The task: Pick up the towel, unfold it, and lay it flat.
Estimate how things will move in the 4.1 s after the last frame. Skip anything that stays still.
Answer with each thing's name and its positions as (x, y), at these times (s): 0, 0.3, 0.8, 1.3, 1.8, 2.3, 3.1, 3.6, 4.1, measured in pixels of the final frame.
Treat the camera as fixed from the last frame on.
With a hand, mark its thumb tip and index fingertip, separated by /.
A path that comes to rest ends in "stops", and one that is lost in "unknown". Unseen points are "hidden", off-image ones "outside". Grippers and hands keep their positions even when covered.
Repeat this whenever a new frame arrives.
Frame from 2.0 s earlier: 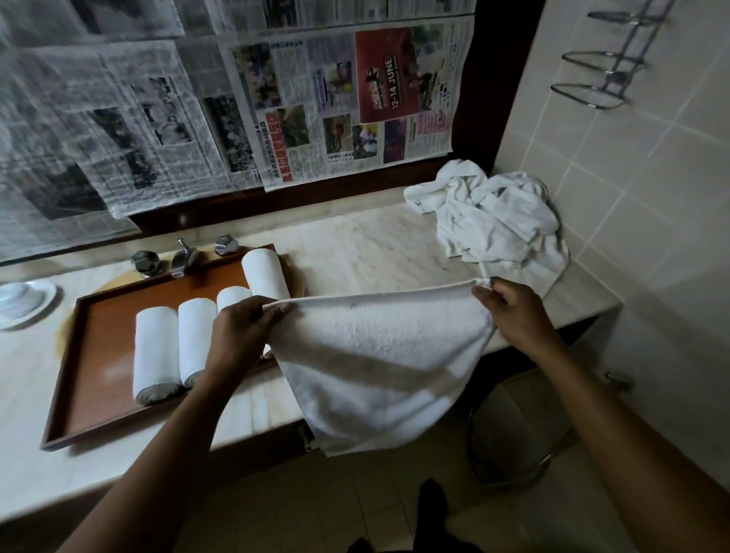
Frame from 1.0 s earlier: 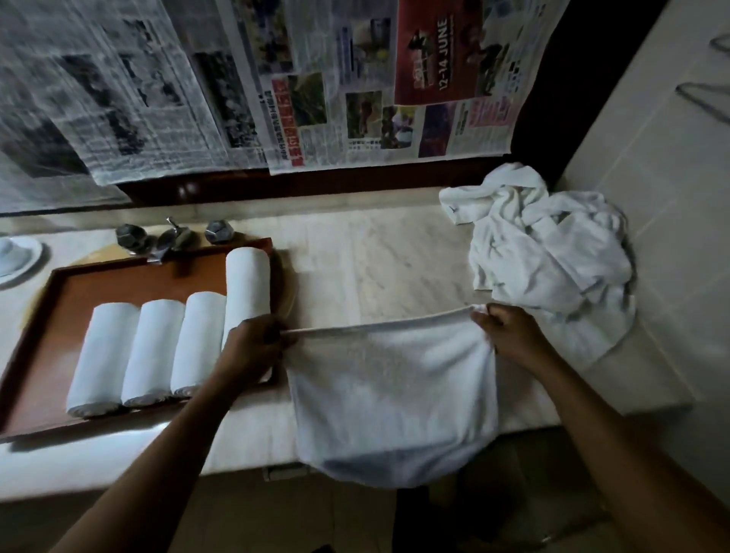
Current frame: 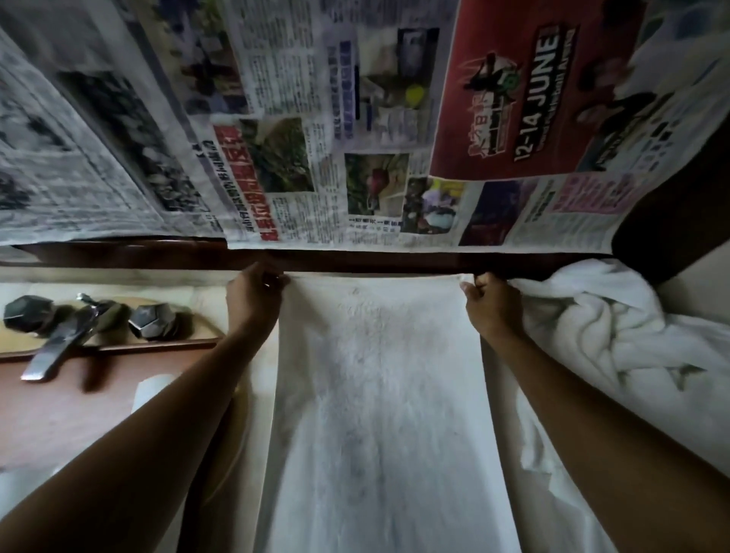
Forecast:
white hand towel: (382, 433) (385, 418) (385, 426) (382, 455) (385, 491) (385, 528) outside outside (370, 514)
left hand: (284, 279)/(282, 277) (296, 293)/(286, 281) (317, 318)/(310, 289) (323, 371)/(312, 333) (311, 452)/(294, 407) outside/(294, 515) outside outside (494, 526)/(475, 484)
right hand: (466, 285)/(473, 296) (462, 296)/(481, 293) (428, 317)/(437, 295) (450, 367)/(462, 336) (457, 450)/(465, 409) (460, 539)/(469, 485) outside outside/(467, 550) (467, 351)/(473, 325)

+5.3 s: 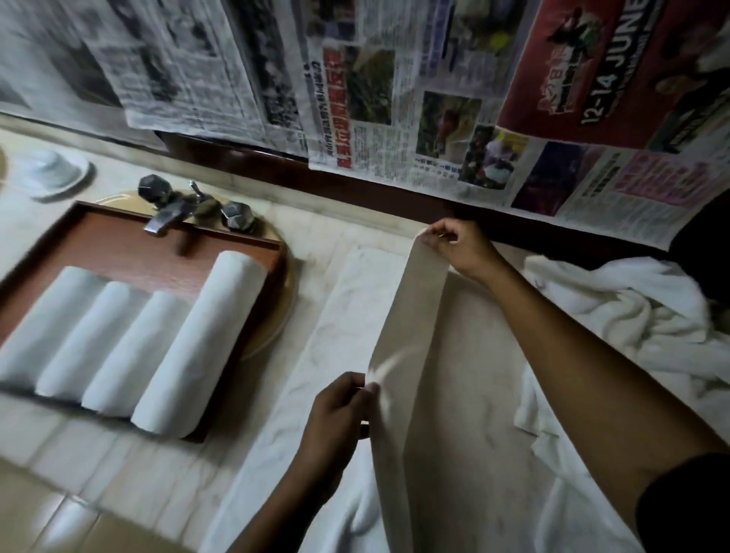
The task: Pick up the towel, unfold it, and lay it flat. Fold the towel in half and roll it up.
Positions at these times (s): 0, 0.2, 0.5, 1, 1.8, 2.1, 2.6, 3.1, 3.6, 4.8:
white hand towel: (371, 410) (356, 381) (345, 369) (340, 371) (344, 375) (333, 380) (328, 393) (313, 408) (325, 411) (305, 427)
left hand: (372, 387)/(381, 401) (324, 369)/(332, 382) (307, 362)/(303, 373) (292, 365)/(285, 374) (294, 365)/(288, 370) (285, 382)/(278, 395) (282, 380)/(274, 392) (263, 433)/(258, 453) (246, 432)/(235, 448) (210, 507)/(200, 530)
right hand: (424, 240)/(426, 242) (374, 232)/(381, 237) (359, 247)/(367, 251) (356, 245)/(372, 250) (336, 300)/(339, 276) (339, 297)/(339, 273) (319, 338)/(321, 317) (319, 347)/(315, 322) (321, 346)/(319, 325) (293, 424)/(280, 397)

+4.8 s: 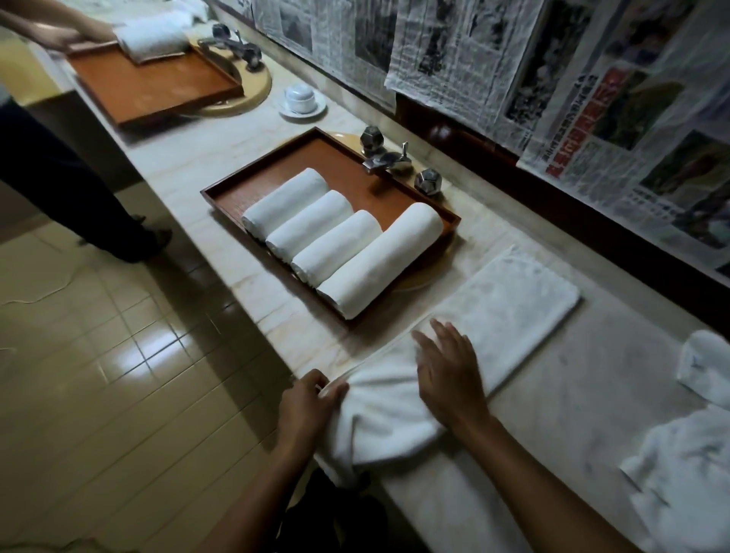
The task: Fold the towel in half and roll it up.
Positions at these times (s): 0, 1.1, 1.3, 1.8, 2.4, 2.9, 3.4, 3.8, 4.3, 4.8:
white hand towel: (433, 367) (417, 373) (425, 376) (443, 370) (458, 346) (461, 342) (463, 339) (464, 340) (457, 349) (461, 350)
left hand: (343, 383)/(331, 395) (249, 451)/(249, 447) (310, 414)/(315, 405) (444, 383)/(453, 351) (442, 366)/(460, 336) (434, 390)/(460, 360) (432, 391)/(457, 362) (434, 388)/(459, 360) (416, 421)/(445, 390) (420, 422)/(448, 387)
right hand: (423, 360)/(417, 336) (397, 376)/(391, 348) (406, 368)/(405, 345) (469, 319)/(472, 296) (503, 264)/(518, 251) (501, 287)/(510, 274) (475, 299)/(482, 278) (474, 303)/(483, 287) (455, 328)/(457, 307) (497, 268)/(511, 254)

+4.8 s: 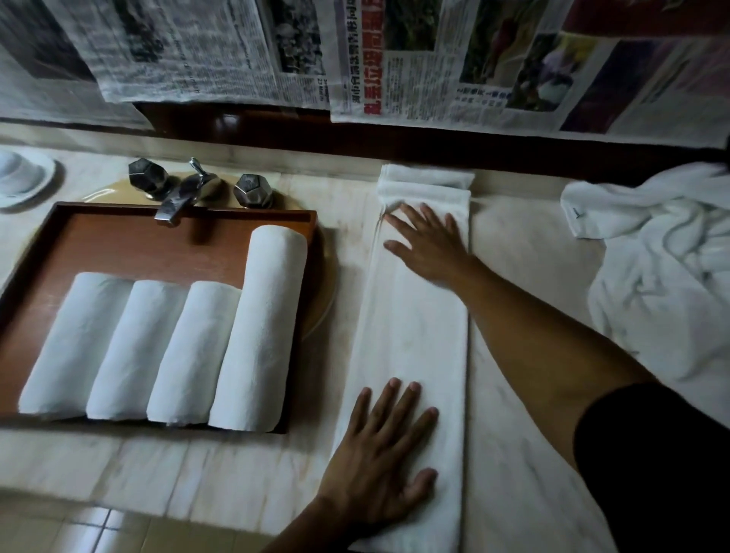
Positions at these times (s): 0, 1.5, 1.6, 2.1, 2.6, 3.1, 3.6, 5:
white hand towel: (413, 353) (412, 406) (413, 407) (417, 412) (416, 402) (418, 397) (418, 396) (418, 383)
left hand: (429, 468)/(429, 407) outside/(360, 549) outside/(357, 546) outside (337, 535)/(346, 528) outside outside/(360, 548) (339, 527)/(360, 526)
right hand: (388, 241)/(390, 216) outside/(419, 545) outside outside outside/(453, 550) outside outside (477, 548)/(443, 531)

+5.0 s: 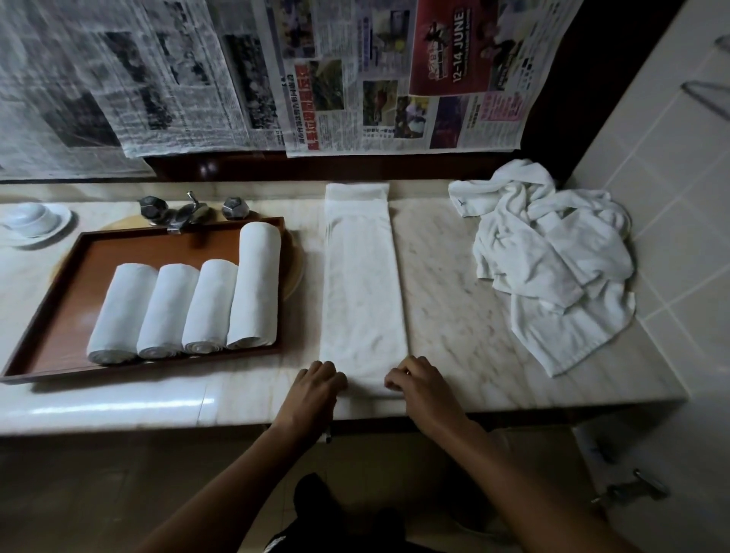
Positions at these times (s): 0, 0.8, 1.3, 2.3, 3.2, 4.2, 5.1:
left hand: (324, 401)/(338, 394) (326, 394)/(332, 391) (328, 383)/(332, 375) (327, 424)/(343, 395) (338, 390)/(340, 379) (352, 371)/(356, 368) (342, 407)/(345, 385)
right hand: (416, 395)/(393, 388) (411, 398)/(398, 389) (394, 416)/(377, 388) (402, 414)/(390, 393) (397, 413)/(376, 398) (400, 410)/(381, 378) (397, 409)/(391, 383)

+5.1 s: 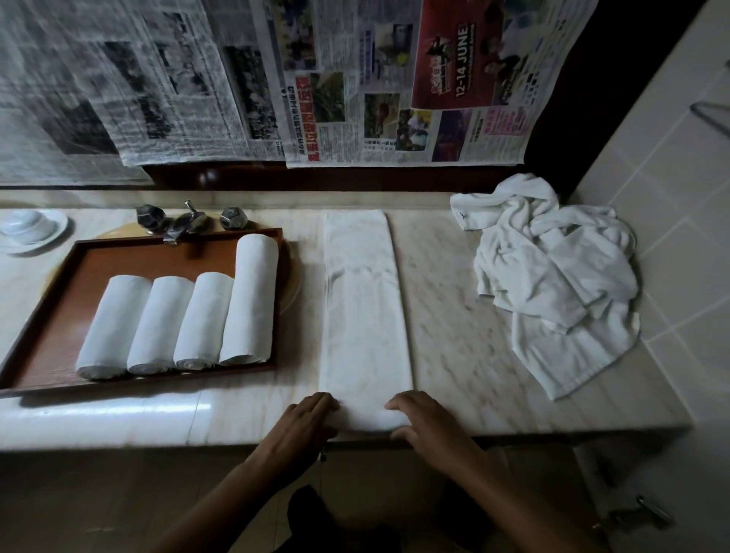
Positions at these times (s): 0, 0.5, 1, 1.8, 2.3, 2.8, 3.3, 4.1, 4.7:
white hand towel: (364, 325) (363, 324) (363, 322) (362, 317) (362, 337) (362, 332) (362, 328) (362, 345) (364, 340)
left hand: (337, 431)/(340, 407) (330, 415)/(328, 405) (331, 404)/(327, 399) (329, 455)/(347, 385) (336, 436)/(339, 410) (336, 412)/(336, 397) (348, 410)/(344, 377) (344, 431)/(337, 414) (351, 400)/(339, 402)
right hand: (393, 433)/(388, 405) (401, 412)/(401, 402) (397, 436)/(380, 399) (405, 417)/(377, 375) (399, 433)/(392, 405) (402, 410)/(393, 384) (394, 434)/(372, 395) (395, 444)/(378, 405) (393, 446)/(373, 407)

